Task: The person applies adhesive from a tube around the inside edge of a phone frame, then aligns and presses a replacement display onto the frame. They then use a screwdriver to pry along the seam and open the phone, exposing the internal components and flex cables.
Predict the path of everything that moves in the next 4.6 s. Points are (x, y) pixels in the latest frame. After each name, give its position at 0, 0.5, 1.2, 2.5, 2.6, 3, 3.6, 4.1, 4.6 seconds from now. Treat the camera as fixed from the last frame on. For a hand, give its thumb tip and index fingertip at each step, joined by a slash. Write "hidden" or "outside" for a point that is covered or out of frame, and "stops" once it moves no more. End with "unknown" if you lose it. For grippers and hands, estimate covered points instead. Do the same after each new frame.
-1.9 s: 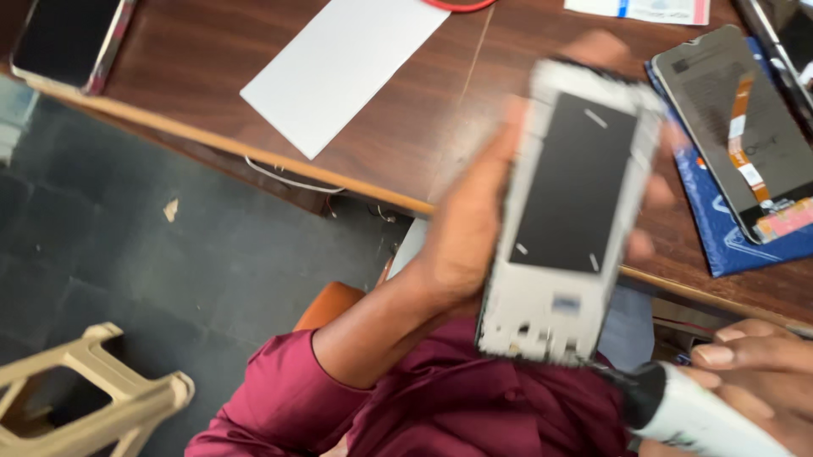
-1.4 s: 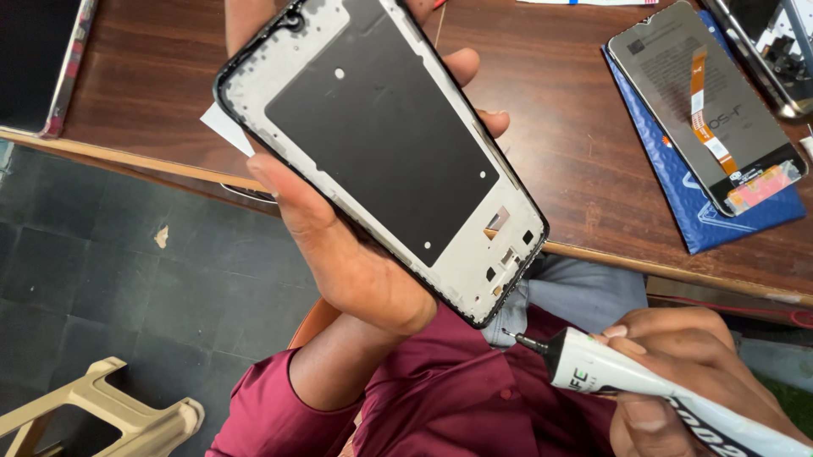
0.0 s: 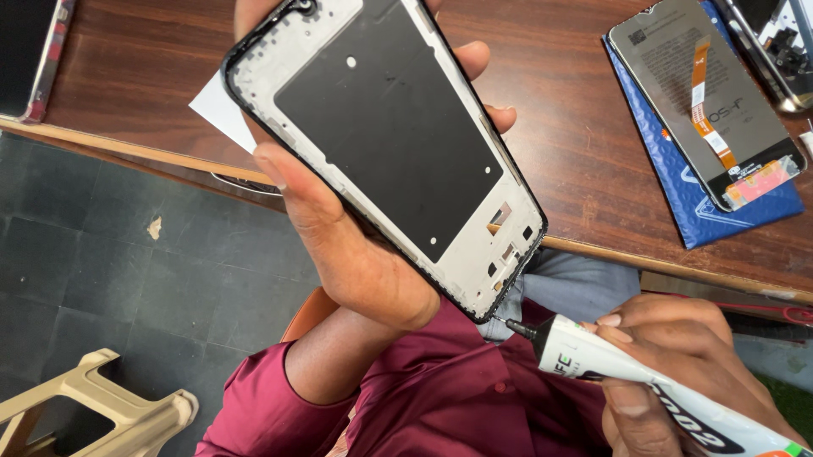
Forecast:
white adhesive tube: (676, 405) (682, 396) (681, 387) (695, 368) (694, 365) (698, 364) (700, 356) (703, 348) (705, 346)
left hand: (258, 181)/(377, 77) (254, 180)/(386, 81) (255, 179)/(388, 78) (259, 173)/(388, 79) (258, 172)/(382, 74) (257, 163)/(385, 68) (264, 171)/(385, 69) (263, 165)/(378, 58) (266, 167)/(378, 63)
right hand: (616, 367)/(608, 332) (620, 366)/(616, 338) (625, 343)/(626, 313) (643, 326)/(637, 308) (641, 323)/(635, 308) (643, 324)/(641, 312) (649, 319)/(643, 302) (654, 317)/(647, 301) (658, 308)/(649, 310)

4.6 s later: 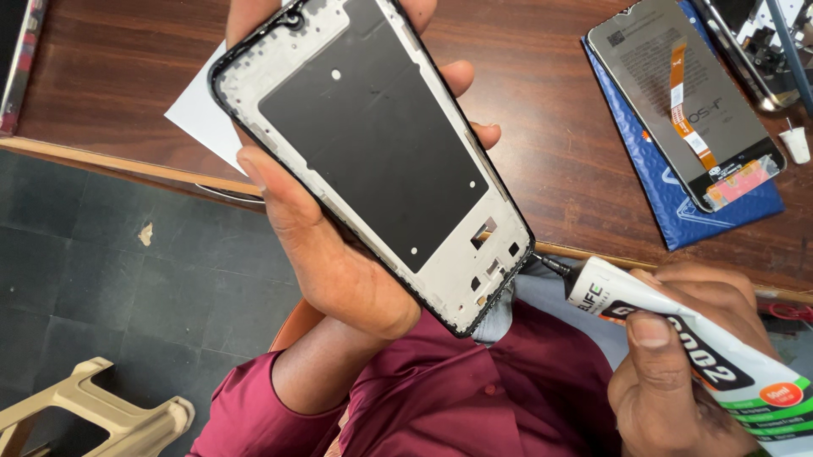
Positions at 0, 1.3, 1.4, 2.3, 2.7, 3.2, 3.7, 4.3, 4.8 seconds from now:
black and silver phone frame: (379, 150) (459, 142) (477, 140) (502, 128) stops
white adhesive tube: (687, 345) outside outside (547, 273) (551, 309) (523, 313) (513, 303) (519, 311) (524, 318)
small white tube cap: (796, 145) (796, 145) (796, 145) (796, 145) (759, 151) (803, 201) (725, 295) (705, 309) (647, 321)
left hand: (239, 183)/(354, 73) (362, 78)/(438, 59) (394, 61)/(453, 52) (550, 260)/(583, 230) (547, 299)/(577, 264) (547, 315)/(545, 262) (582, 338)/(564, 263) (588, 350)/(583, 268) (588, 362)/(591, 273)
right hand: (641, 309)/(633, 311) outside/(808, 293) (805, 354)/outside (612, 272)/(625, 252) (771, 179)/(791, 161) outside (769, 308)/(722, 278) (735, 322)/(702, 295) (655, 332)/(631, 301)

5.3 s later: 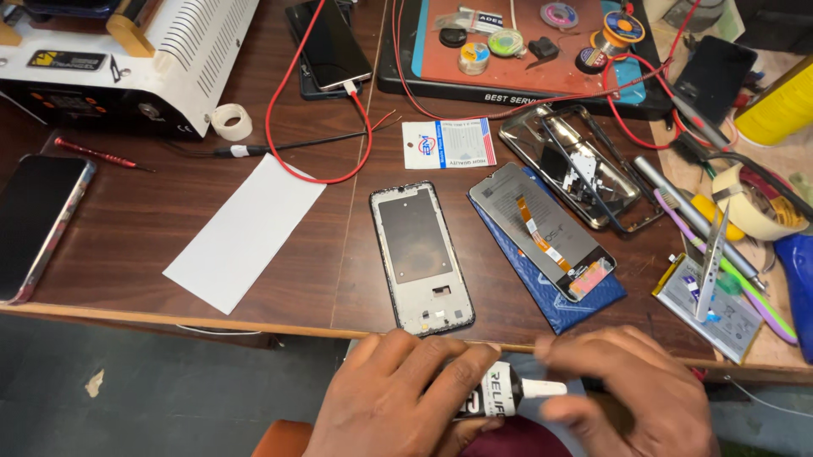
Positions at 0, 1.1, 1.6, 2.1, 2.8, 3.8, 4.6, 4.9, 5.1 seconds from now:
white adhesive tube: (451, 399) (260, 251) (250, 249) stops
small white tube cap: (544, 388) (310, 202) (301, 199) stops
left hand: (491, 425)/(482, 347) (295, 245)/(264, 204) (369, 284)/(348, 234) (341, 270)/(347, 243) (323, 229)/(395, 203) (364, 233)/(444, 205) (360, 229)/(431, 197) (362, 231)/(426, 201) (368, 225)/(441, 202)
right hand: (543, 407)/(557, 361) (509, 317)/(524, 287) (407, 359)/(497, 253) (421, 356)/(503, 249) (431, 353)/(525, 259) (425, 361)/(516, 273) (445, 353)/(514, 273) (477, 344)/(561, 267) (568, 283)/(649, 250)

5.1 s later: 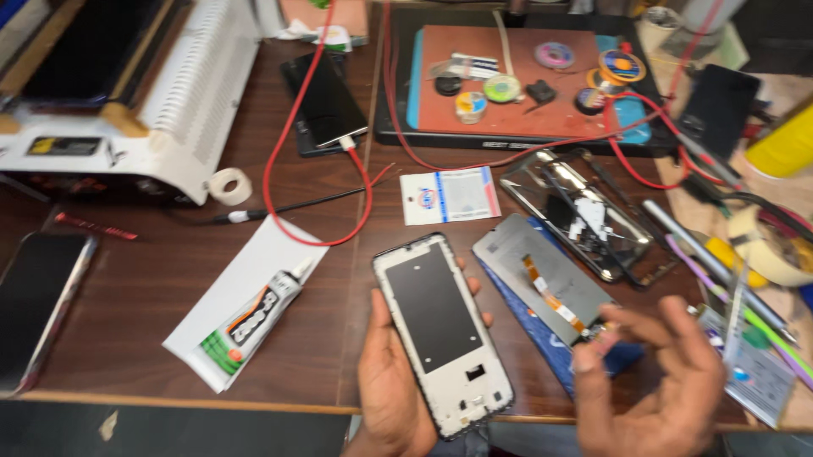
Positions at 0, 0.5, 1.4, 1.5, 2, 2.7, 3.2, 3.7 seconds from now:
black and silver phone frame: (441, 333) (483, 384) (454, 333) (457, 334) (456, 346) stops
left hand: (373, 290)/(447, 261) (399, 307)/(531, 283) (387, 287)/(453, 252) (389, 289)/(458, 252) (377, 295)/(430, 244) (385, 288)/(467, 259) (383, 288)/(466, 258) (381, 291)/(472, 262)
right hand: (586, 342)/(671, 308) (611, 324)/(676, 304) (632, 326)/(679, 314) (629, 329)/(675, 313) (635, 336)/(683, 327) (637, 331)/(684, 320) (637, 332)/(682, 320) (651, 344)/(691, 320)

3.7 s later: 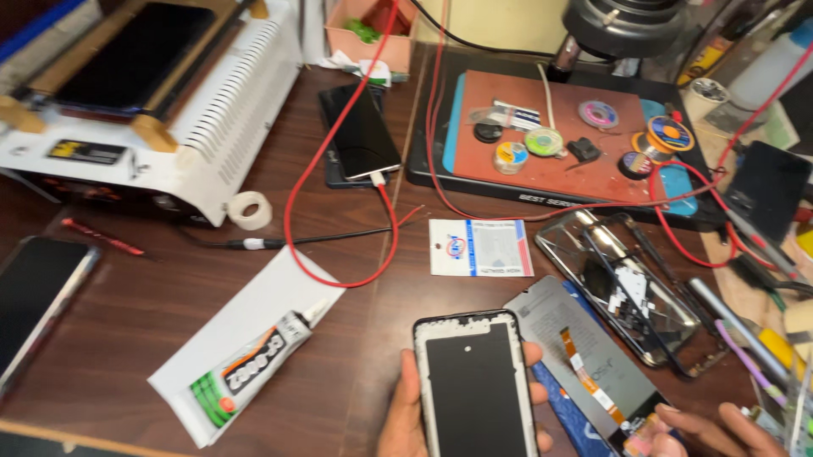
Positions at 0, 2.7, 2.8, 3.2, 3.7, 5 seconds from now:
black and silver phone frame: (480, 428) (495, 435) (492, 436) (483, 433) (477, 432) (465, 409)
left hand: (396, 348)/(499, 327) (391, 371)/(531, 336) (389, 368)/(526, 335) (377, 353)/(511, 337) (374, 349)/(504, 327) (387, 356)/(484, 320)

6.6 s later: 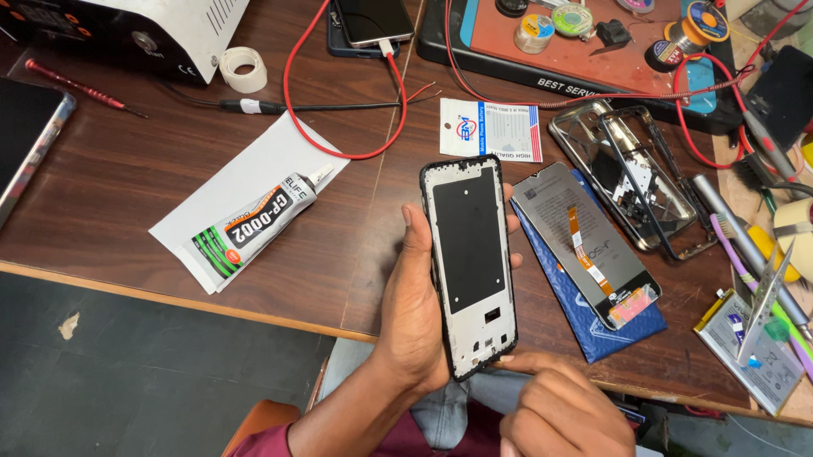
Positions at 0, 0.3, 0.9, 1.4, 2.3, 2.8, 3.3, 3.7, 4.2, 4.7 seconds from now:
black and silver phone frame: (471, 267) (472, 270) (475, 276) (476, 278) (464, 278) (473, 274) (482, 280) (482, 281) (485, 277) (492, 280)
replacement display with orange flex cable: (586, 244) (586, 244) (586, 244) (586, 244) (586, 244) (603, 240) (640, 279) (719, 306) (755, 351) (604, 373)
left hand: (400, 207)/(492, 187) (395, 202)/(495, 182) (394, 199)/(496, 182) (395, 202)/(499, 188) (392, 206)/(482, 188) (399, 207)/(488, 191) (404, 207)/(510, 198) (404, 208)/(516, 204) (408, 210)/(500, 193) (419, 231)/(496, 193)
right hand: (485, 448)/(521, 429) (613, 435)/(608, 438) (726, 353)/(705, 354) (720, 369)/(693, 368) (579, 307)/(651, 237) (593, 307)/(656, 230) (638, 336)/(655, 259) (751, 318)/(678, 291) (751, 372)/(784, 304) (608, 424)/(612, 339)

